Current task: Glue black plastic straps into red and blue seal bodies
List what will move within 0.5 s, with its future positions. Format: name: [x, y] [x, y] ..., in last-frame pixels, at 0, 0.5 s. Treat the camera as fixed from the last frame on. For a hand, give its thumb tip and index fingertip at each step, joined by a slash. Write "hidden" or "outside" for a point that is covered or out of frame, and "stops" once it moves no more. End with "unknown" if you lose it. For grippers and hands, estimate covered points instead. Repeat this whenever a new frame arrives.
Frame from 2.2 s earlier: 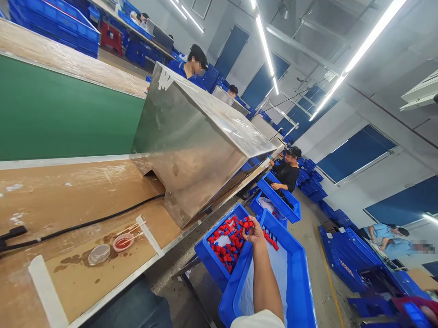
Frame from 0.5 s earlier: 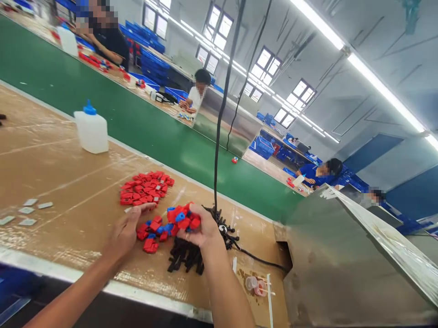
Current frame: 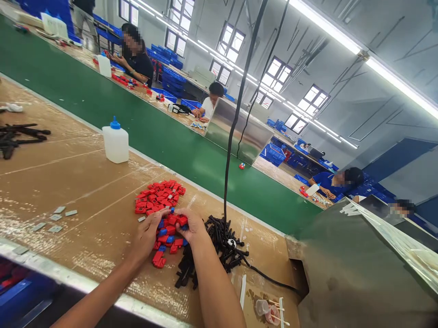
handful of red and blue seal bodies: [171, 226] [169, 235]
right hand: [177, 205]/[175, 212] [169, 211]/[176, 210]

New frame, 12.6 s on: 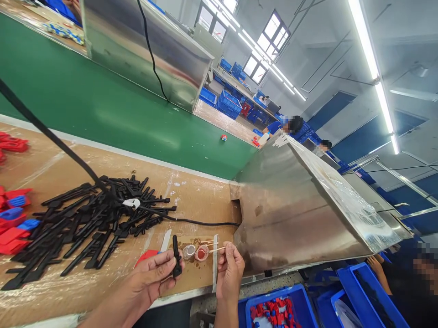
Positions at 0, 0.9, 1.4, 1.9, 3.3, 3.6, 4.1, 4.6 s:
black plastic strap: [177, 256] [180, 261] [179, 264] [177, 266] [173, 262] [175, 260] [178, 264] [173, 265]
cotton swab: [216, 250] [198, 278] [189, 286] [184, 293] [209, 251] [215, 252] [195, 284] [212, 266]
left hand: [179, 258]/[180, 256] [183, 263]/[185, 264] [180, 267]/[180, 274] [179, 268]/[181, 278] [174, 263]/[178, 268] [179, 261]/[182, 265] [182, 266]/[186, 273] [176, 267]/[183, 268]
right hand: [230, 243]/[221, 249] [216, 270]/[200, 280] [195, 285]/[185, 288] [189, 292]/[180, 301] [214, 250]/[208, 253] [223, 247]/[219, 256] [202, 282]/[194, 289] [217, 266]/[210, 271]

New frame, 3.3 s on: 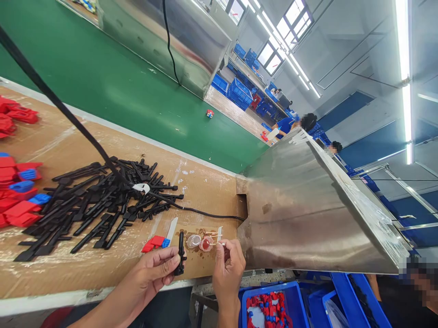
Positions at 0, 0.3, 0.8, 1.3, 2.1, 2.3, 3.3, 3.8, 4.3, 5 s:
black plastic strap: [181, 253] [183, 251] [186, 257] [181, 256] [79, 295] [78, 274] [119, 316] outside [127, 304] outside
cotton swab: [215, 244] [220, 245] [202, 278] [218, 260] hidden hidden hidden hidden hidden hidden
left hand: [183, 255]/[185, 259] [188, 254]/[188, 256] [191, 260]/[193, 265] [185, 259]/[190, 259] [76, 295]/[101, 297] [70, 278]/[99, 268] unknown
right hand: [220, 244]/[213, 245] [229, 242]/[223, 250] [209, 276]/[201, 282] [223, 261]/[216, 265] [161, 259]/[154, 264] [128, 268]/[112, 274] [137, 297]/[126, 295] [137, 303]/[130, 303] [149, 288]/[152, 303] unknown

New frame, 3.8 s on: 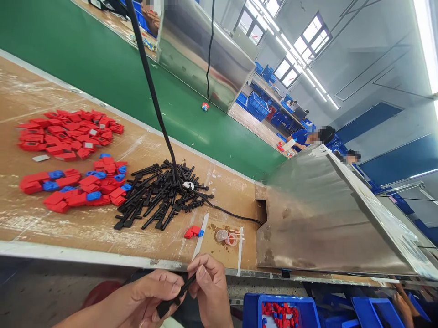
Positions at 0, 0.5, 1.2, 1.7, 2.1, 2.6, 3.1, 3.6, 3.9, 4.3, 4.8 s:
black plastic strap: [177, 295] [183, 273] [168, 295] [186, 289] [199, 285] [215, 280] [213, 279] [211, 280] [203, 281] [198, 279] [192, 279]
red and blue seal body: [194, 232] [194, 232] [194, 232] [198, 233] [193, 237] [193, 257] [192, 256] [191, 253] [186, 255] [189, 259] [189, 261]
right hand: [196, 270]/[184, 274] [201, 262]/[194, 280] unknown

